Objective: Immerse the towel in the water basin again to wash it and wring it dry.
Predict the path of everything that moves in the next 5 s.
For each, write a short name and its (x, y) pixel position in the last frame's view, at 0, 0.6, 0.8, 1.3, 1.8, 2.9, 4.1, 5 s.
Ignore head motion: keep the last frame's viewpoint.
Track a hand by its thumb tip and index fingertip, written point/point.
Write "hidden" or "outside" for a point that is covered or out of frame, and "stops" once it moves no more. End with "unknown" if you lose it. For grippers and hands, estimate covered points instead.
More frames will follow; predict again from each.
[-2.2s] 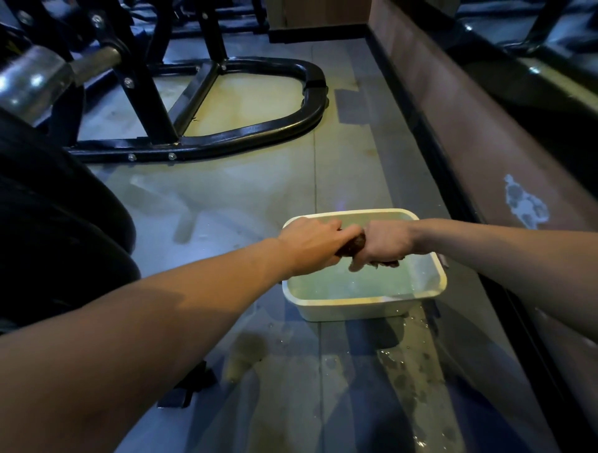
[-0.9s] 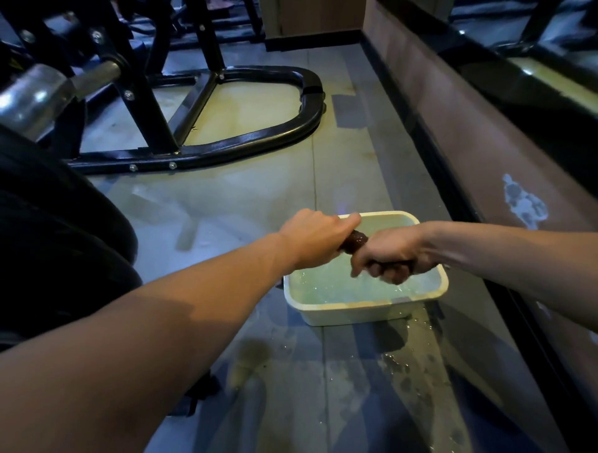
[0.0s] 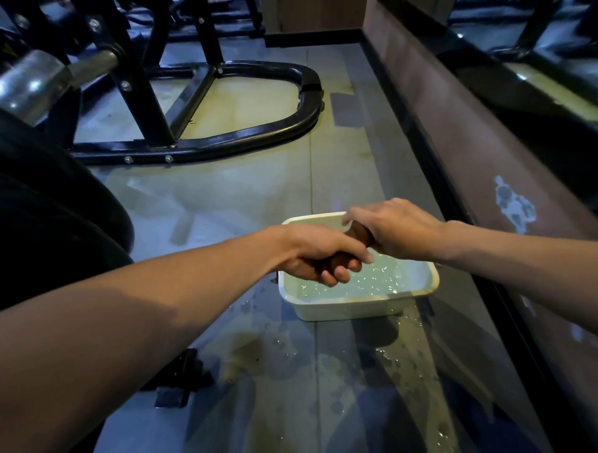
brown towel: (351, 241) (345, 242) (350, 236) (336, 232) (363, 221) (351, 224) (342, 197) (342, 175)
left hand: (368, 265)/(365, 260) (339, 244)/(345, 227) (344, 240)/(357, 219) (352, 231)/(356, 238) (365, 250)/(361, 247) (348, 247)/(340, 228) (327, 164)/(333, 181) (314, 138)/(312, 156)
right hand: (358, 241)/(354, 230) (344, 268)/(352, 269) (344, 258)/(353, 253) (363, 259)/(351, 202) (367, 224)/(371, 226) (351, 244)/(354, 221) (345, 161)/(334, 188) (366, 124)/(356, 129)

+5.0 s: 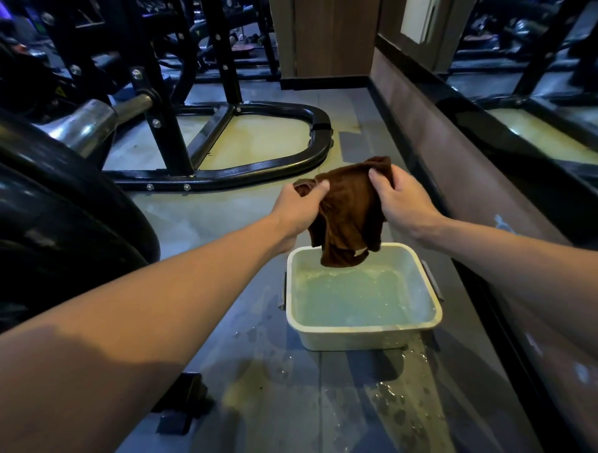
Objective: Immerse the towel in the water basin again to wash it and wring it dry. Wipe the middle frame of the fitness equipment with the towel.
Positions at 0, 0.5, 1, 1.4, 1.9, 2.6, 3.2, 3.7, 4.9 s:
brown towel: (349, 210) (356, 223) (344, 240) (348, 238) (392, 295) outside hidden hidden hidden
left hand: (324, 177)/(321, 192) (314, 190)/(311, 192) (336, 201)/(339, 210) (328, 208)/(327, 216) (373, 273)/(376, 291) (336, 314)/(354, 370) unknown
right hand: (371, 167)/(362, 170) (372, 185)/(366, 195) (355, 202)/(342, 198) (341, 226)/(345, 241) (382, 287)/(370, 279) outside/(369, 368) unknown

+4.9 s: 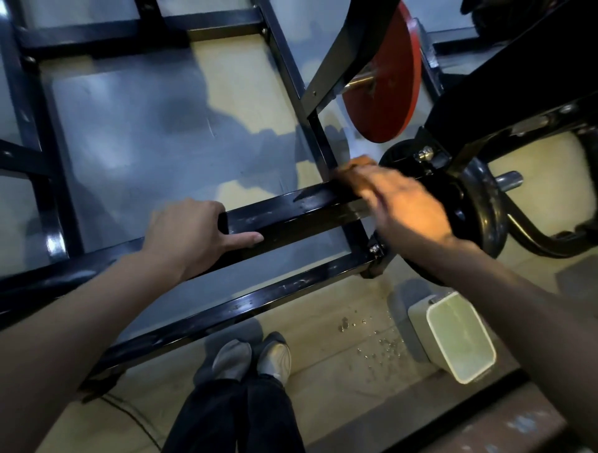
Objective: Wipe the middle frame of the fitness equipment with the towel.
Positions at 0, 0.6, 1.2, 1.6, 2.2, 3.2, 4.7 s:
brown towel: (363, 179) (397, 172) (378, 172) (366, 180) (378, 176) (343, 184) (276, 209)
right hand: (365, 194)/(356, 165) (404, 173)/(408, 154) (368, 179)/(374, 161) (373, 188)/(373, 163) (377, 184)/(383, 164) (349, 192)/(346, 170) (280, 224)/(277, 198)

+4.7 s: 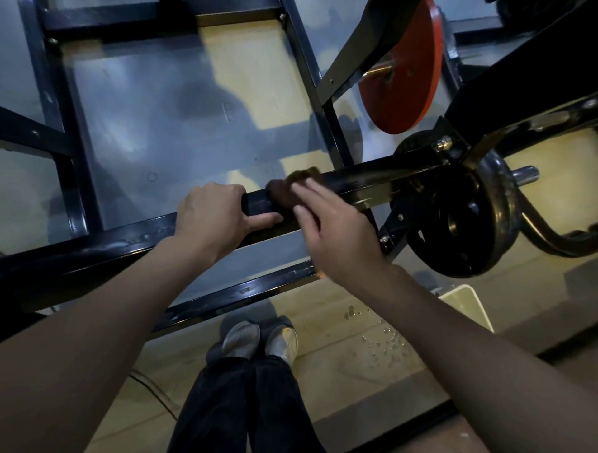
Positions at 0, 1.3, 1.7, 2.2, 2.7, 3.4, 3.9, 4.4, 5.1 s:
brown towel: (297, 191) (294, 192) (262, 199) (270, 192) (265, 190) (301, 181) (400, 160) (370, 242) (345, 230)
left hand: (283, 213)/(233, 215) (270, 217)/(230, 208) (262, 216)/(233, 206) (262, 217)/(230, 206) (266, 216)/(233, 204) (270, 218)/(228, 208) (270, 217)/(228, 212) (311, 250)/(332, 198) (302, 270)/(300, 254)
right hand: (301, 206)/(298, 181) (306, 204)/(298, 175) (265, 211)/(265, 182) (270, 206)/(270, 181) (268, 201)/(266, 179) (307, 191)/(305, 170) (390, 171)/(399, 154) (366, 215)/(337, 220) (347, 223)/(340, 214)

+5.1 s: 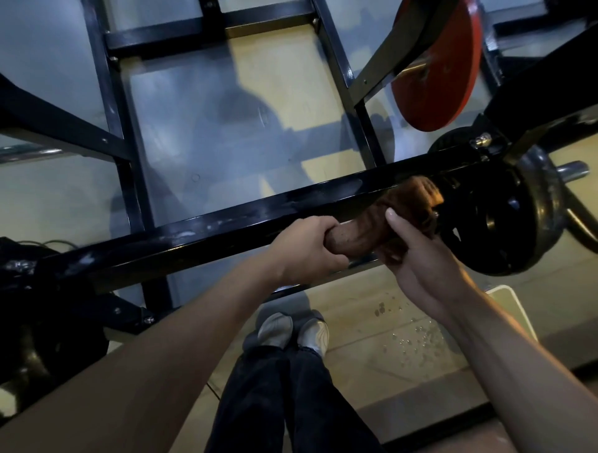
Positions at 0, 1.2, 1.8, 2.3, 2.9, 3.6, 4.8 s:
brown towel: (385, 222) (398, 164) (381, 165) (409, 164) (429, 160) (403, 167) (378, 171)
left hand: (344, 259)/(342, 244) (292, 209)/(267, 203) (292, 209)/(263, 213) (291, 212)/(266, 203) (299, 209)/(266, 208) (310, 205)/(277, 199) (312, 206)/(276, 198)
right hand: (386, 216)/(380, 208) (391, 174)/(395, 158) (376, 176)/(374, 160) (403, 179)/(400, 162) (426, 174)/(417, 155) (403, 184)/(397, 158) (391, 197)/(375, 162)

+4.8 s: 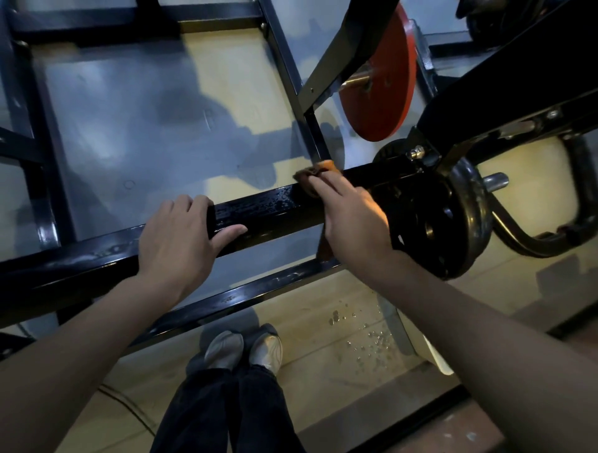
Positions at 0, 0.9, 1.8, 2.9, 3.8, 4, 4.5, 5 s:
brown towel: (317, 182) (370, 178) (106, 265) (141, 252) outside outside outside (3, 277)
left hand: (243, 221)/(205, 212) (228, 244)/(185, 203) (65, 290)/outside outside outside outside outside outside
right hand: (331, 209)/(313, 173) (371, 195)/(366, 167) (108, 270)/(98, 232) (149, 269)/(140, 226) outside outside outside (16, 311)/outside

